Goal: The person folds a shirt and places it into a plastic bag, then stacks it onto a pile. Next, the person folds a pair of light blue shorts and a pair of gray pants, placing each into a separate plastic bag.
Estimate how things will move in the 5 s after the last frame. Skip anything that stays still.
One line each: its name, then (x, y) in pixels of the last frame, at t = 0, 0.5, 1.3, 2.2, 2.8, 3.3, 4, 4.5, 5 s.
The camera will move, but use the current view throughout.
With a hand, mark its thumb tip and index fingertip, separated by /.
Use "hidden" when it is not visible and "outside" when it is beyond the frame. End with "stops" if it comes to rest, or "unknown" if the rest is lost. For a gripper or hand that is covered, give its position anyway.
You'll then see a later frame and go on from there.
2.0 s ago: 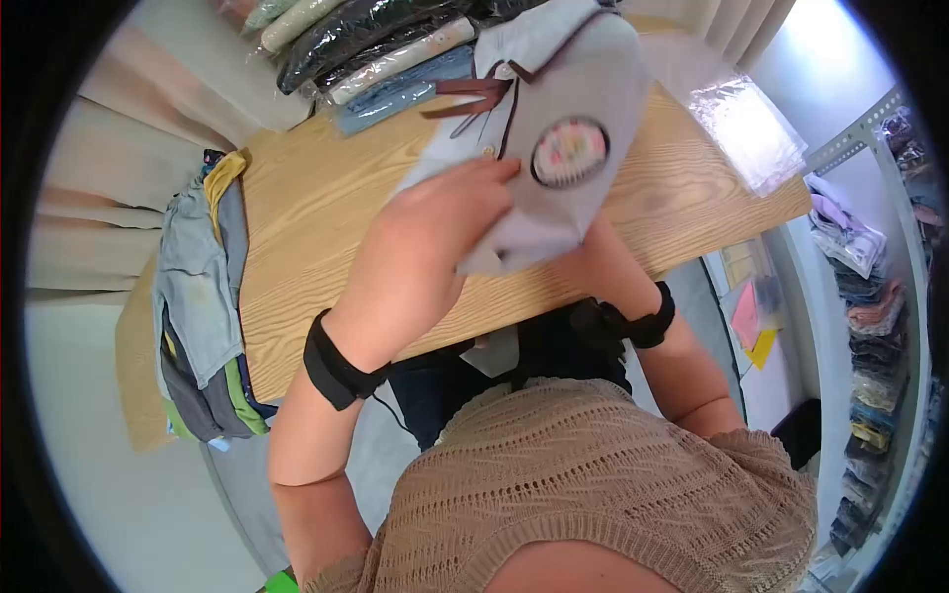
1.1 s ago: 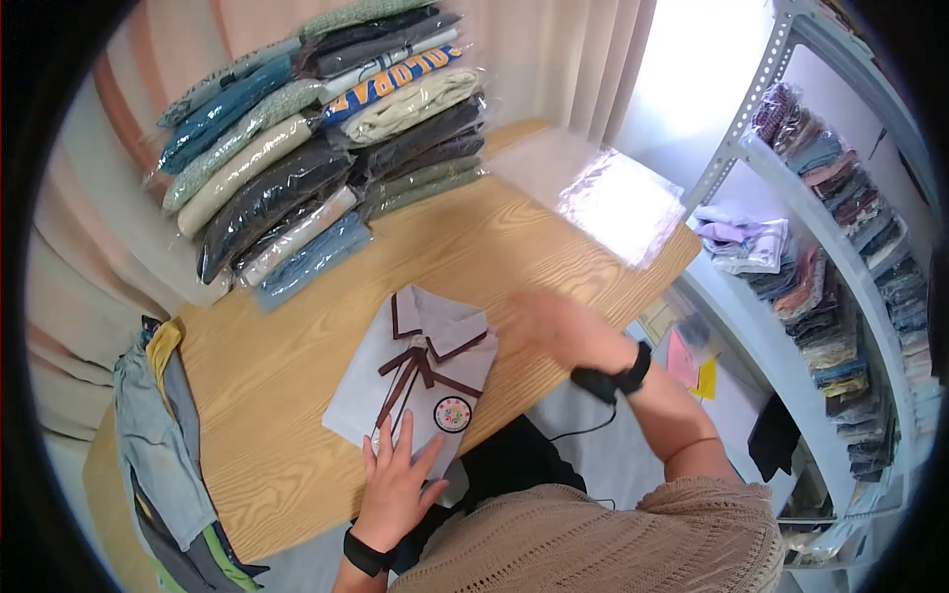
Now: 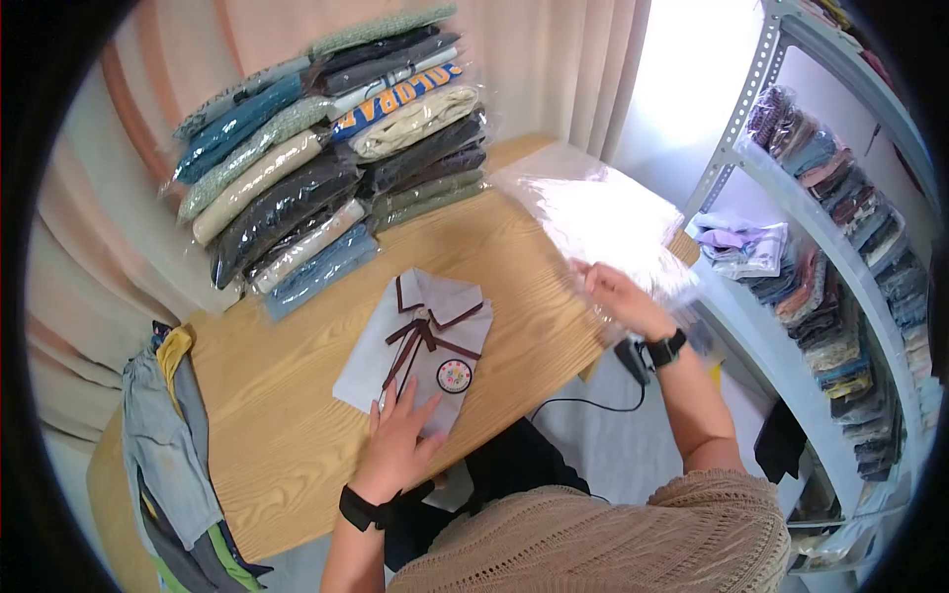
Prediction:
pale lavender shirt with brown bow: (417, 353) (417, 353) (395, 364) (491, 345) (401, 471) (361, 476) (307, 437) (278, 462) (252, 449)
clear plastic bag: (605, 237) (404, 379) (285, 441) (288, 448) (286, 441) (287, 446) (287, 458) (297, 477) (279, 465)
left hand: (439, 439)/(436, 398) (368, 430)/(365, 398) (249, 512)/(224, 494) (359, 503)/(327, 476) (321, 501)/(293, 458) (315, 508)/(294, 466) (323, 508)/(298, 464) (401, 516)/(379, 492) (391, 512)/(346, 490)
right hand: (587, 290)/(588, 295) (452, 473)/(453, 470) (443, 343)/(442, 349) (566, 325)/(538, 314) (439, 432)/(419, 438) (379, 425)/(374, 434) (326, 410)/(320, 418) (303, 435)/(296, 450) (275, 443)/(269, 448)

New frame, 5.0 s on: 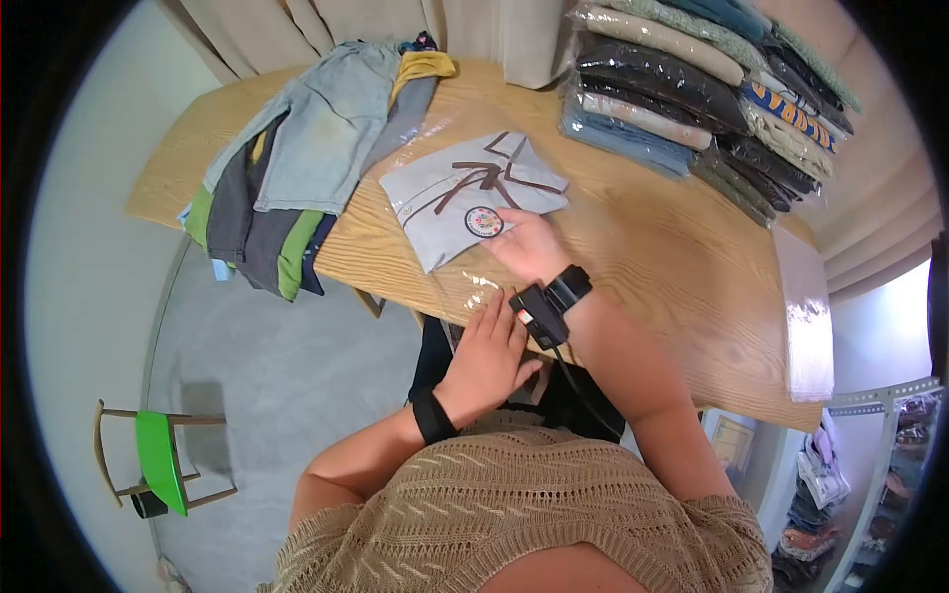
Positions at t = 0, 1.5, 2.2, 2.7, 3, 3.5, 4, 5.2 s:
pale lavender shirt with brown bow: (467, 194) (525, 201) (525, 201) (525, 201) (534, 224) (532, 225) (586, 276) (633, 263)
clear plastic bag: (474, 230) (511, 249) (530, 267) (540, 273) (541, 292) (531, 286) (612, 231) (654, 239)
left hand: (530, 362)/(520, 309) (429, 303)/(428, 322) (493, 284)/(495, 240) (418, 329)/(468, 297) (432, 324)/(448, 301) (420, 304)/(436, 287) (460, 88)/(473, 109) (493, 215)/(504, 238)
right hand: (491, 211)/(475, 209) (641, 295)/(643, 270) (578, 275)/(568, 242) (654, 329)/(650, 300) (655, 359)/(656, 325) (629, 319)/(617, 294) (774, 202)/(757, 196) (751, 307)/(728, 314)

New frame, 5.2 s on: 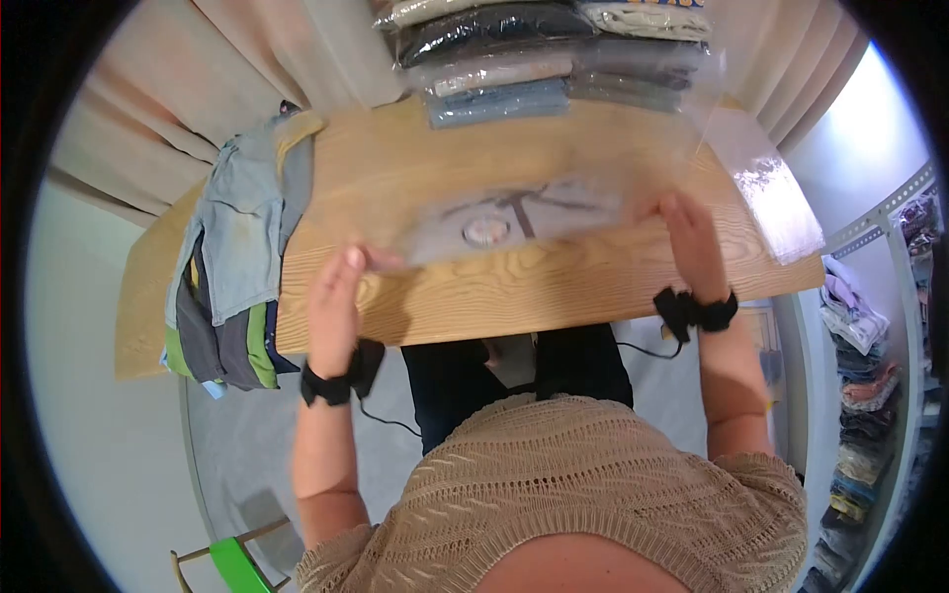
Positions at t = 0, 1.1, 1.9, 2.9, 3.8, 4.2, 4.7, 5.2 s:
pale lavender shirt with brown bow: (512, 218) (504, 256) stops
clear plastic bag: (519, 185) (508, 253) stops
left hand: (356, 247)/(383, 259) (405, 287)/(402, 283) (490, 301)/(489, 243) (493, 307)/(490, 248) (472, 315)/(477, 256) (471, 311)/(478, 254) (429, 335)/(436, 300) (424, 318)/(431, 304)
right hand: (662, 196)/(644, 216) (515, 287)/(508, 249) (524, 286)/(512, 246) (527, 286)/(514, 246) (553, 292)/(542, 247) (552, 286)/(541, 244) (611, 306)/(603, 283) (621, 309)/(613, 269)

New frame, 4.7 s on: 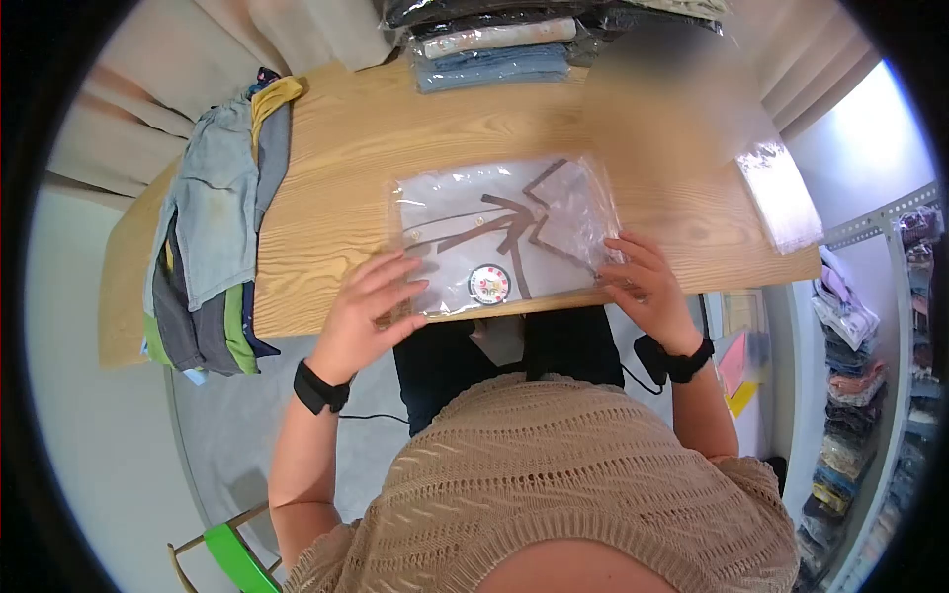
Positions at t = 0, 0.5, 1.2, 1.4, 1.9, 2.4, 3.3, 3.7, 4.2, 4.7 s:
pale lavender shirt with brown bow: (498, 236) (502, 230) (503, 232) (507, 238) (509, 235) (536, 208) (610, 175) hidden outside outside
clear plastic bag: (503, 234) (505, 228) (503, 232) (507, 239) (509, 237) (536, 210) (605, 179) hidden outside outside
left hand: (416, 319)/(424, 281) (410, 300)/(418, 284) (362, 163)/(371, 179) (376, 221)/(382, 240) (405, 249)/(414, 257) (432, 224)/(442, 239) (369, 256)/(385, 259) (367, 265)/(375, 267) stops
right hand: (612, 290)/(604, 265) (621, 292)/(615, 250) (621, 160)/(611, 171) (620, 197)/(608, 202) (610, 227)/(603, 212) (588, 261)/(565, 257) (656, 186)/(636, 165) unknown

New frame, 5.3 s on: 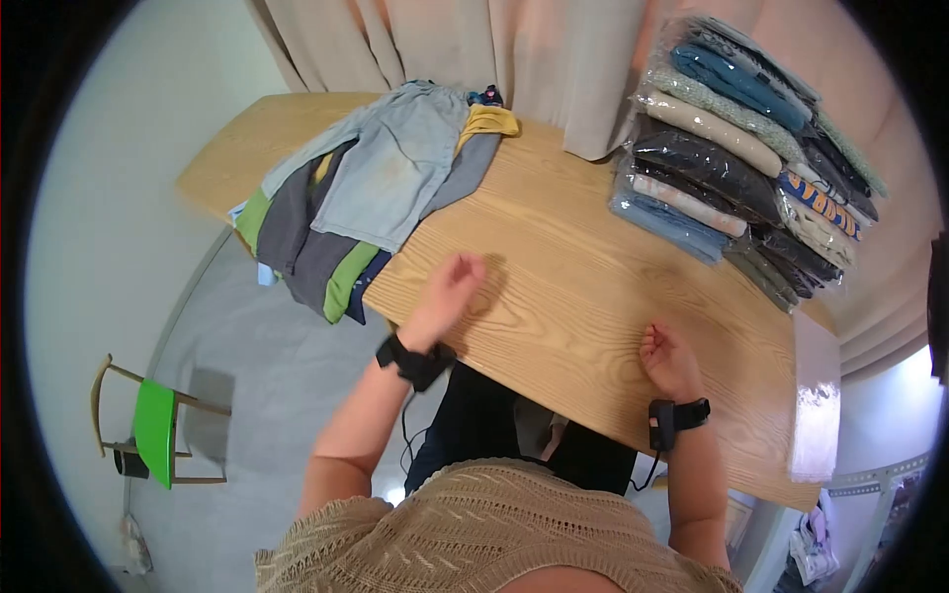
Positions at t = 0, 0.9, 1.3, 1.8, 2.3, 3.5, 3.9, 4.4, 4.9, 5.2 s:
light blue denim shorts: (389, 163) (426, 136) (564, 338) (553, 323) (616, 353) (777, 441) (761, 431) (821, 405) (779, 389) (732, 307)
left hand: (476, 273)/(478, 266) (525, 176)/(526, 177) (616, 274)/(613, 270) (513, 219)/(489, 202) (699, 301)/(699, 292) (919, 421)/(921, 390) (893, 431)/(912, 362) unknown
right hand: (659, 325)/(653, 325) (667, 331)/(663, 328) (664, 327)/(641, 317) (653, 348)/(641, 333) (719, 349)/(718, 326) (913, 425)/(921, 379) (895, 415)/(889, 363) unknown

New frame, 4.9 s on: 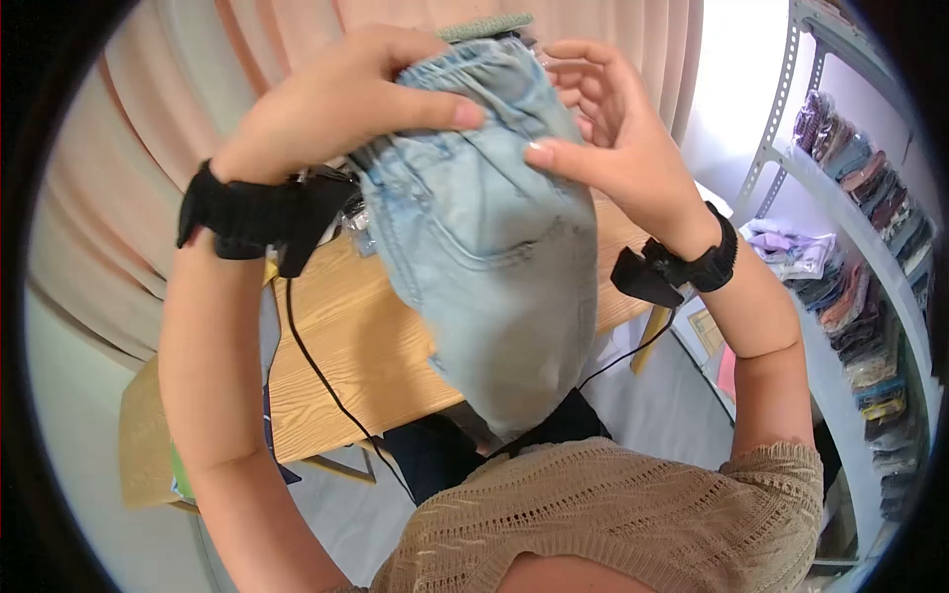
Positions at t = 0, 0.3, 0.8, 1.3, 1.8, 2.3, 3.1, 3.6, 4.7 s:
light blue denim shorts: (497, 237) (451, 227) (338, 264) (361, 252) (376, 241) (445, 331) (432, 328) (418, 336) (398, 350)
left hand: (480, 120)/(469, 102) (356, 92)/(363, 65) (134, 111)/(144, 92) unknown
right hand: (529, 151)/(543, 64) (548, 326)/(547, 275) (504, 409)/(500, 389) (542, 357)/(545, 350) (558, 318)/(563, 311) (556, 238)/(552, 223) (566, 304)/(558, 301) (496, 293)/(492, 288) (439, 326)/(414, 315)

